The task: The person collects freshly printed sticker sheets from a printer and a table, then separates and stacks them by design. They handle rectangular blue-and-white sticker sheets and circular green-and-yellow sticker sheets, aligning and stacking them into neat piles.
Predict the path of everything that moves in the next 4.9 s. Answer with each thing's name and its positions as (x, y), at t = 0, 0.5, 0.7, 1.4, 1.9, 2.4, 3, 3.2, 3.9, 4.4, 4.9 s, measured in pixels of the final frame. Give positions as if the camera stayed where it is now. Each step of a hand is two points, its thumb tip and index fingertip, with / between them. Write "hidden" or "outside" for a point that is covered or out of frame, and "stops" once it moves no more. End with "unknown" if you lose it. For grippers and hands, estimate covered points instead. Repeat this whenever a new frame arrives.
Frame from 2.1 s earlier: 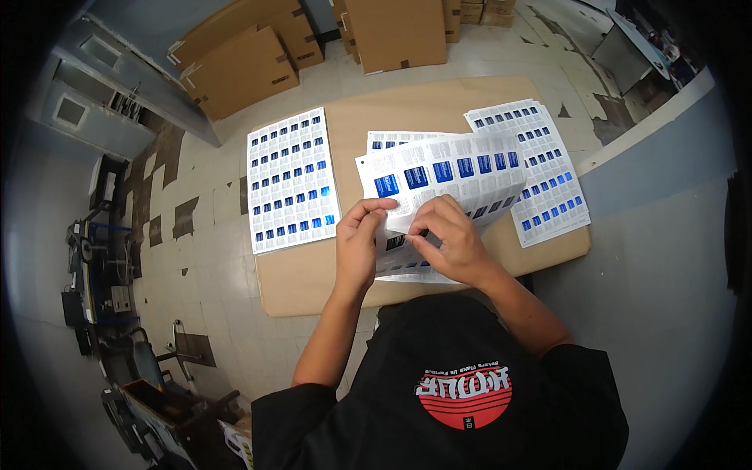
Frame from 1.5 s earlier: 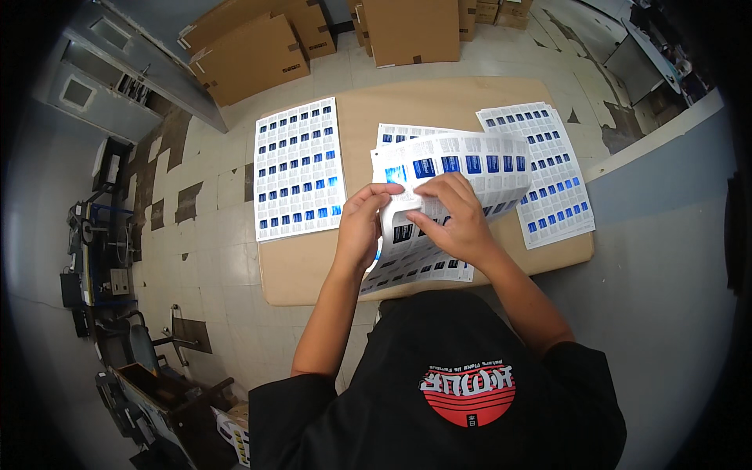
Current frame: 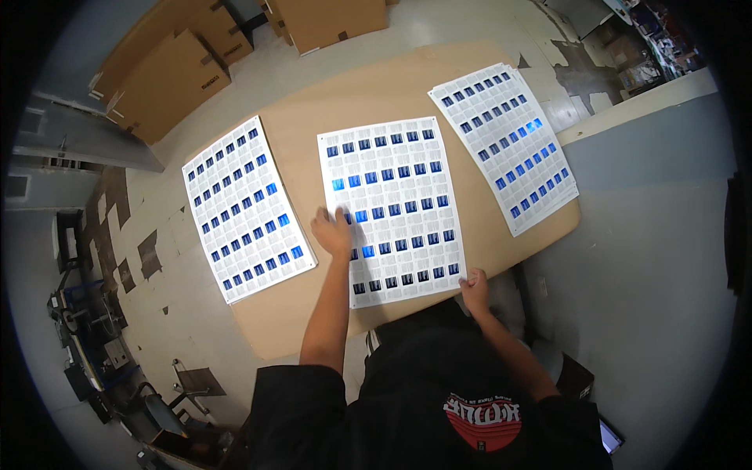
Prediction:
blue-and-white sticker sheet: (391, 211) (394, 210) (400, 213) (414, 206) (498, 167) (575, 132) (552, 131) (548, 132) hidden hidden hidden
stack of blue-and-white sticker sheets: (508, 143) (508, 143) (508, 143) (508, 143) (508, 143) (508, 143) (508, 143) (514, 142) (502, 217) (506, 216) (514, 225)
left hand: (339, 209)/(322, 209) (354, 291)/(343, 287) (357, 291)/(345, 287) (366, 277)/(358, 283) (459, 230)/(455, 217) (570, 49)/(562, 36) (507, 80)/(488, 61) (504, 80)/(488, 68) (473, 213)/(461, 211) (475, 181)/(464, 184) (494, 203)/(484, 205)
right hand: (461, 277)/(471, 268) (455, 277)/(464, 270) (457, 277)/(466, 269) (473, 274)/(480, 263) (516, 174)/(520, 141) (574, 188)/(566, 182) (578, 195)/(574, 193) (577, 193)/(572, 192) (577, 223)/(573, 222) (576, 192)/(574, 197) (581, 211)/(581, 214)

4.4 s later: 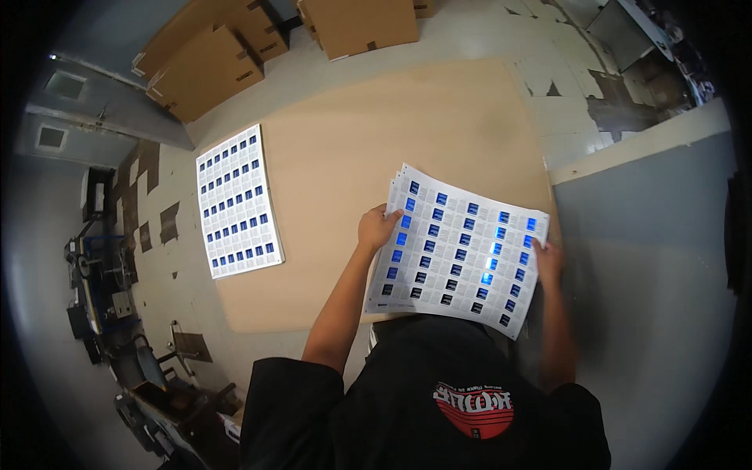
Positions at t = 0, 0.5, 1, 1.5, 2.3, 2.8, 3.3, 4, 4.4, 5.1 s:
stack of blue-and-white sticker sheets: (461, 251) (465, 258) (473, 235) (466, 218) (466, 222) (450, 221) (465, 189) (505, 187) (509, 180) (516, 162)
left hand: (400, 213)/(393, 214) (410, 237)/(401, 238) (323, 294)/(329, 283) (356, 263)/(352, 258) (347, 245)/(343, 233) (344, 241)/(342, 223) (392, 174)/(391, 166) (506, 118)/(500, 104) (430, 155)/(423, 144) (304, 413)/(304, 409)
right hand: (534, 240)/(534, 245) (524, 263)/(527, 266) (568, 312)/(565, 305) (553, 268)/(559, 253) (560, 279)/(569, 266) (539, 269)/(544, 259) (550, 230)/(553, 218) (549, 237)/(545, 234) (546, 232)/(542, 227) (423, 314)/(438, 308)

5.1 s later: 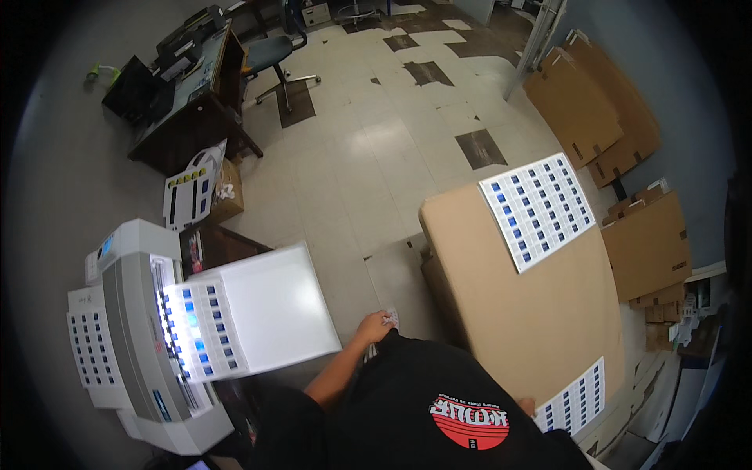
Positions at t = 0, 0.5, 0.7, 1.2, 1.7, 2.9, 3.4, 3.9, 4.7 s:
left hand: (395, 324)/(390, 318) (316, 149)/(316, 151) (311, 120)/(310, 125) (318, 71)/(315, 76) outside outside outside outside outside
right hand: (542, 390)/(541, 396) (528, 224)/(527, 229) (487, 113)/(487, 114) (384, 33)/(388, 36) (445, 43)/(444, 48) outside outside outside outside

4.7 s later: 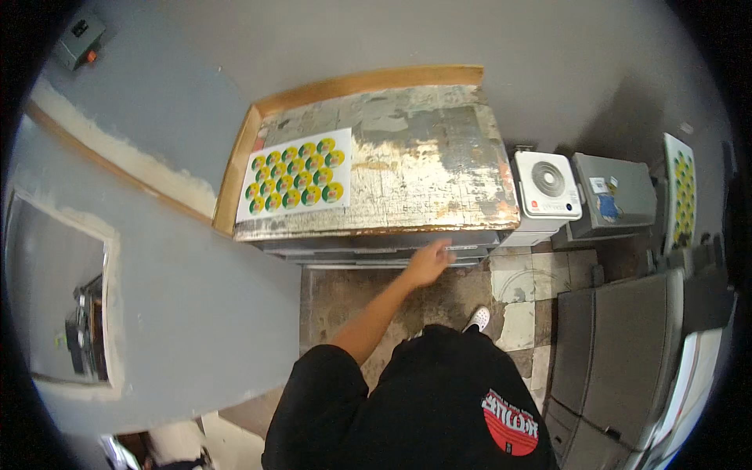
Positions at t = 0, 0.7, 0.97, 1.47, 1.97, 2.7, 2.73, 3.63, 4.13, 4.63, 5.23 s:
green-and-yellow sticker sheet: (296, 175) (295, 170) (304, 143) hidden hidden hidden hidden hidden hidden hidden hidden
stack of green-and-yellow sticker sheets: (681, 194) (681, 194) (681, 194) (681, 194) (676, 183) (668, 182) (669, 182) (667, 159) (688, 172) (664, 161) (679, 161)
left hand: (445, 260)/(440, 247) (314, 179)/(288, 178) (320, 145)/(296, 146) (473, 81)/(466, 78) (675, 133)/(666, 127) (686, 145)/(680, 141) (686, 145)/(681, 142) (685, 120)/(680, 112) (695, 130)/(692, 124) (687, 111)/(681, 110) (703, 130)/(699, 123)
right hand: (503, 387)/(500, 389) (534, 261)/(532, 262) (522, 289)/(524, 290) (540, 295)/(540, 297) (623, 238)/(621, 241) (643, 234)/(638, 236) (644, 234)/(638, 235) (688, 210)/(682, 210) (698, 215)/(695, 215) (697, 205)/(693, 210) (711, 185)/(710, 194)

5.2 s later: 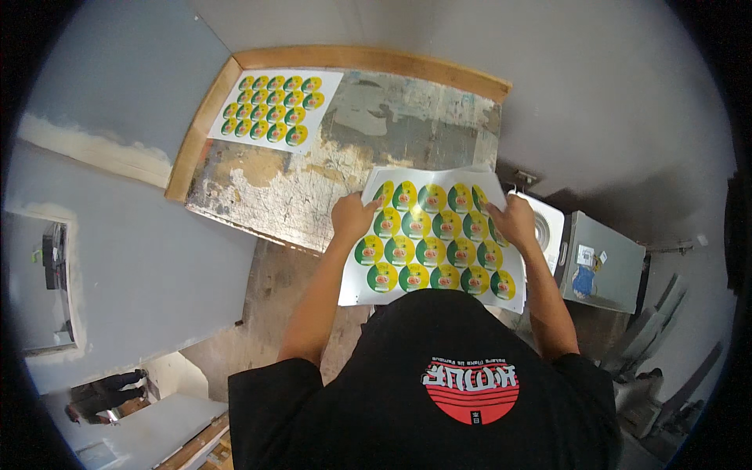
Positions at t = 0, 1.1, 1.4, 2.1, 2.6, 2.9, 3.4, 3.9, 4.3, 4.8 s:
stack of green-and-yellow sticker sheets: (435, 237) (417, 196) (432, 200) (424, 195) (419, 192) (413, 183) (419, 152) (414, 150) (421, 163) (412, 181)
left hand: (381, 202)/(367, 202) (317, 205)/(304, 190) (317, 227)/(306, 214) (309, 220)/(296, 194) (309, 194)/(291, 152) (306, 172)/(294, 146) (329, 179)/(312, 170) (294, 156)/(296, 150) (309, 194)/(292, 171) (310, 161)/(301, 153)
right hand: (489, 206)/(502, 208) (537, 217)/(546, 204) (535, 235)/(540, 223) (539, 205)/(544, 185) (563, 200)/(559, 176) (553, 188)/(552, 173) (532, 174)/(539, 166) (549, 150)/(542, 146) (536, 191)/(542, 170) (522, 168)/(523, 161)

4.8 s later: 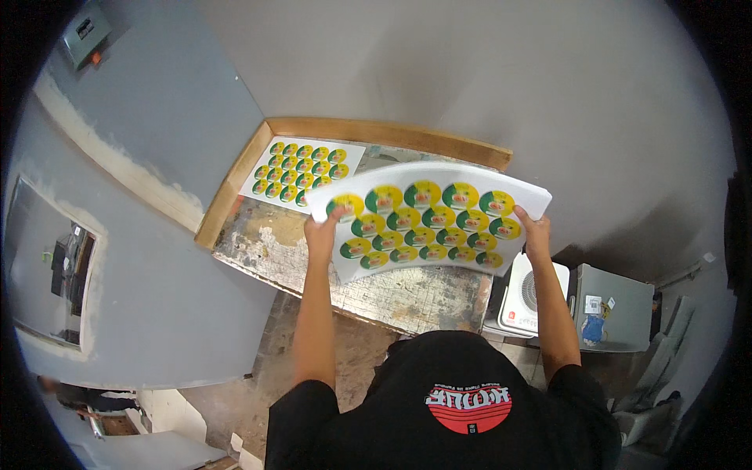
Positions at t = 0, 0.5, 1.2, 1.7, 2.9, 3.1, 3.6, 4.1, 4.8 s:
stack of green-and-yellow sticker sheets: (425, 221) (419, 249) (421, 273) (420, 272) (445, 214) (454, 231) (465, 224) (472, 222) (467, 217)
left hand: (343, 207)/(334, 201) (413, 180)/(393, 168) (379, 323)/(394, 327) (372, 260)/(369, 262) (371, 255)/(370, 246) (381, 266)/(379, 253) (381, 216)/(349, 181) (385, 212)/(364, 179) (419, 201)/(385, 140)
right hand: (517, 209)/(519, 203) (490, 272)/(485, 270) (485, 311)/(477, 311) (469, 231)/(465, 243) (532, 244)/(530, 233) (528, 262)/(530, 244) (549, 228)/(561, 200) (554, 201)/(568, 177) (549, 192)/(565, 173)

